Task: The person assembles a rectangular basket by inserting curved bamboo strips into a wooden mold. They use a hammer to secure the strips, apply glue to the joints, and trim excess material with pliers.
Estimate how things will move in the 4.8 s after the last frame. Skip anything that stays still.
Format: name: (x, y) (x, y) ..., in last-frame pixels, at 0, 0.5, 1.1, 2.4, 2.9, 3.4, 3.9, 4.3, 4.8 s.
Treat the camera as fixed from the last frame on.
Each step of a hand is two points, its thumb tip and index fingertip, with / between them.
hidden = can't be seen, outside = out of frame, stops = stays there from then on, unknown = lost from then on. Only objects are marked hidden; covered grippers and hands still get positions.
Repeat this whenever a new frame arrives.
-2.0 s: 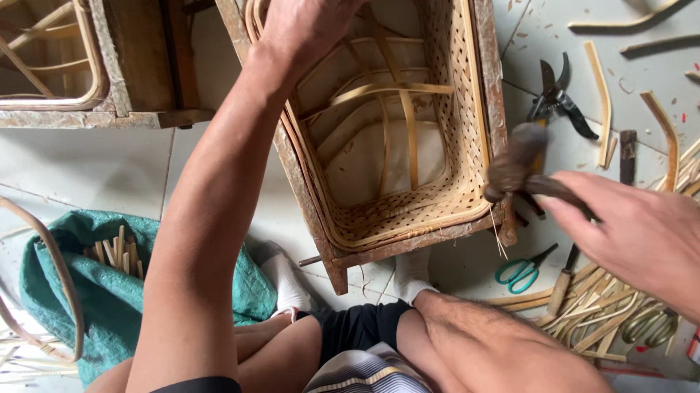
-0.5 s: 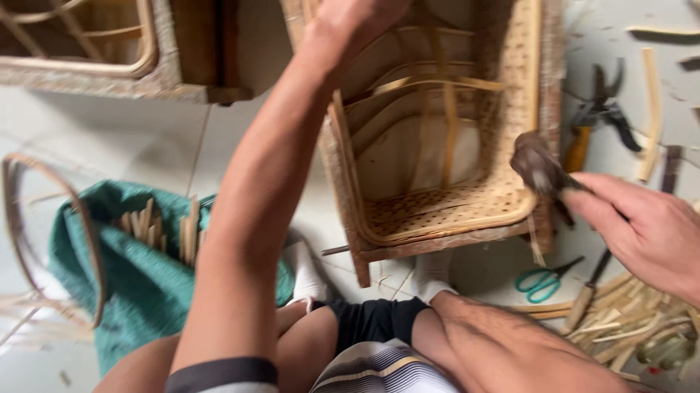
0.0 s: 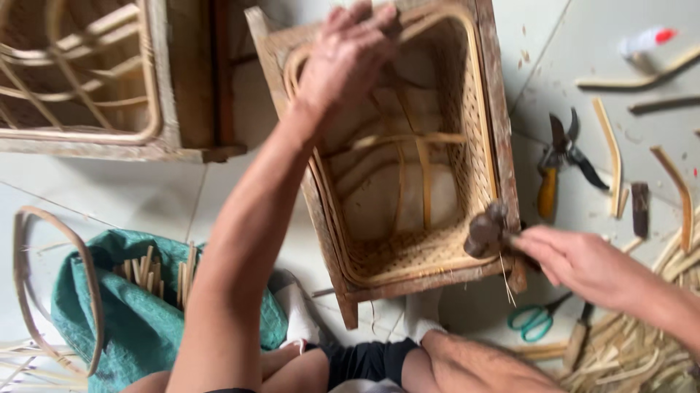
ball-peen hammer: (509, 238) (509, 13) (351, 7) (539, 230) (563, 180) (518, 187) (530, 212) stops
left hand: (380, 47)/(392, 41) (383, 50)/(380, 46) (377, 65)/(383, 58) (379, 45)/(396, 48) (377, 57)/(382, 46) (377, 60)/(382, 43) (380, 64)/(381, 50) (374, 73)/(379, 60) (374, 69)/(374, 60)
right hand: (526, 243)/(522, 247) (518, 32)/(515, 15) (379, 36)/(371, 8) (538, 239)/(542, 212) (552, 197)/(559, 190) (523, 194)/(525, 181) (324, 178)/(327, 168) (314, 175)/(305, 167) (319, 178)/(311, 175)

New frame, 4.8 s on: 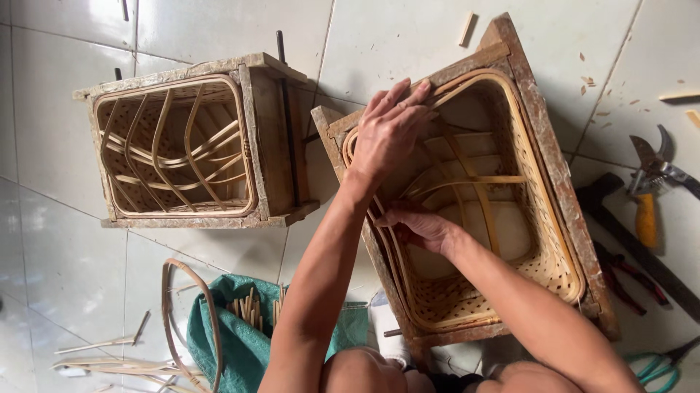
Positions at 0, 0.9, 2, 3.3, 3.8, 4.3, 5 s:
long curved bamboo strip: hidden hidden hidden hidden (572, 227) (553, 213) (539, 224)
left hand: (425, 117)/(425, 109) (427, 120)/(429, 90) (407, 107)/(401, 81) (413, 118)/(417, 91) (424, 95)/(423, 92) unknown
right hand: (382, 221)/(375, 216) (548, 180)/(512, 165) outside unknown

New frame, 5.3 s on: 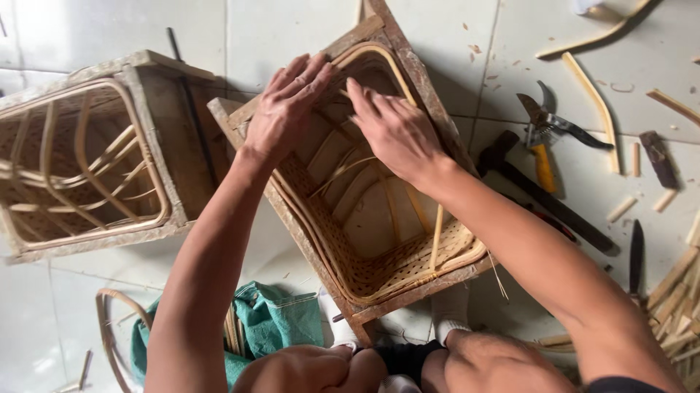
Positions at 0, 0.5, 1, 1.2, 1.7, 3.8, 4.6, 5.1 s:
wooden mold holding a woven basket: (366, 180) (372, 180) (369, 183) (377, 188) (370, 188) (365, 200) (363, 184) (399, 182)
ball-peen hammer: (541, 194) (541, 194) (541, 194) (541, 194) (541, 194) hidden (221, 140) (303, 218)
long curved bamboo strip: (440, 213) (404, 143) stops
left hand: (306, 94)/(328, 62) (315, 107)/(283, 58) (305, 102)/(272, 101) (294, 121)/(265, 116) (280, 131)/(249, 139) (261, 186)/(251, 184) (269, 201)/(224, 174) (291, 200)/(255, 181)
right hand: (354, 118)/(353, 84) (617, 88)/(633, 73) (509, 277)/(519, 242) (523, 252)/(531, 227) (530, 217)/(539, 196) unknown

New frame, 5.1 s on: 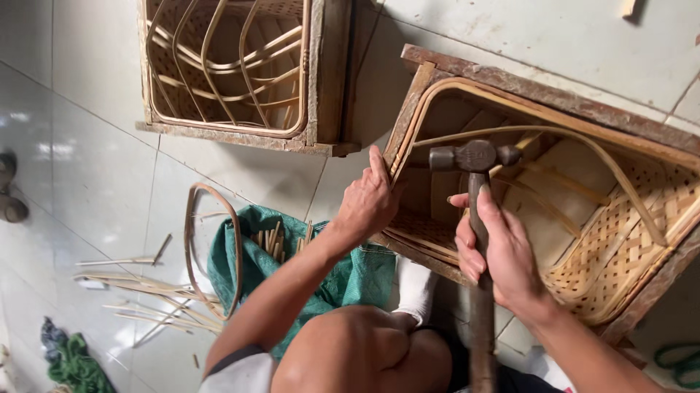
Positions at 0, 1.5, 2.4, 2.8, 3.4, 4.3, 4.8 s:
wooden mold holding a woven basket: (536, 196) (523, 196) (540, 203) (489, 202) (471, 210) (490, 216) (456, 214)
ball-peen hammer: (479, 218) (421, 233) (499, 240) outside outside outside (671, 357)
left hand: (402, 181)/(369, 151) (392, 178)/(371, 162) (405, 185)/(376, 150) (606, 181)/(614, 99) (566, 164)/(582, 128) (463, 309)/(489, 287) (541, 339)/(528, 315)
right hand: (486, 198)/(454, 205) (484, 200)/(449, 215) (484, 218)/(465, 224) outside (665, 323)/(670, 322) (642, 340)/(657, 338) (605, 324)/(613, 319)

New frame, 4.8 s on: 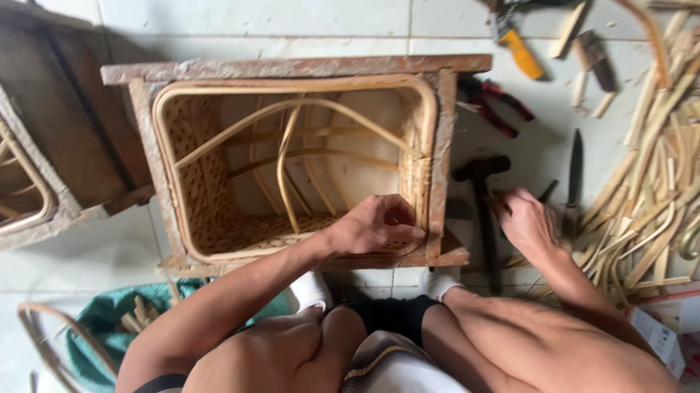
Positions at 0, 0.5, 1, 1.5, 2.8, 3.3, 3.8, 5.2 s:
wooden mold holding a woven basket: (297, 169) (312, 159) (325, 133) (313, 132) (351, 126) (355, 106) (363, 110) (350, 121)
red and black pliers: (492, 104) (534, 101) (466, 278) (390, 229) (573, 91) (573, 57) stops
left hand: (419, 240)/(409, 225) (441, 221)/(425, 212) (468, 159)/(448, 165) (460, 164)/(439, 166) (332, 54)/outside (316, 51)/outside (304, 50)/(277, 1) (337, 37)/(295, 28)
right hand: (500, 197)/(505, 189) (547, 126)/(562, 106) (468, 317)/(443, 276) (396, 252)/(388, 213) (564, 118)/(582, 121) outside/(341, 23) (355, 16)/(363, 38) (347, 28)/(337, 38)

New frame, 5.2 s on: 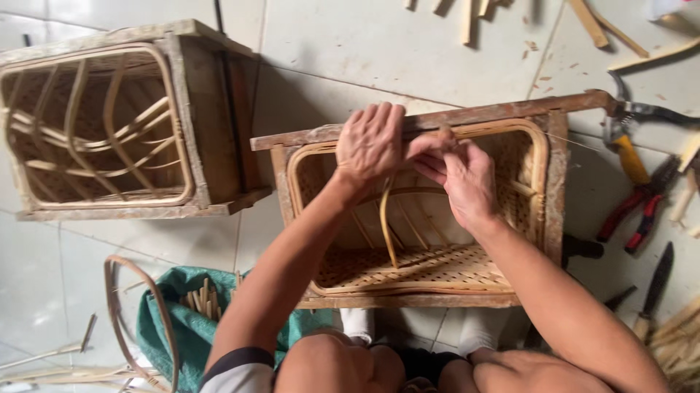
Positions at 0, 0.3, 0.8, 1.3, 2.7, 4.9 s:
wooden mold holding a woven basket: (421, 207) (402, 198) (398, 199) (390, 200) (421, 198) (431, 183)
knife with wooden handle: (654, 293) (654, 293) (654, 293) (654, 293) (539, 97) hidden
left hand: (430, 139)/(395, 119) (415, 141)/(383, 112) (409, 140)/(371, 114) (407, 141)/(371, 117) (428, 124)/(397, 97) (327, 241)/(294, 230)
right hand: (444, 139)/(431, 141) outside/(694, 134) (680, 193)/outside (627, 165)/(630, 169) (513, 97)/(499, 95) (450, 63)/(462, 69)

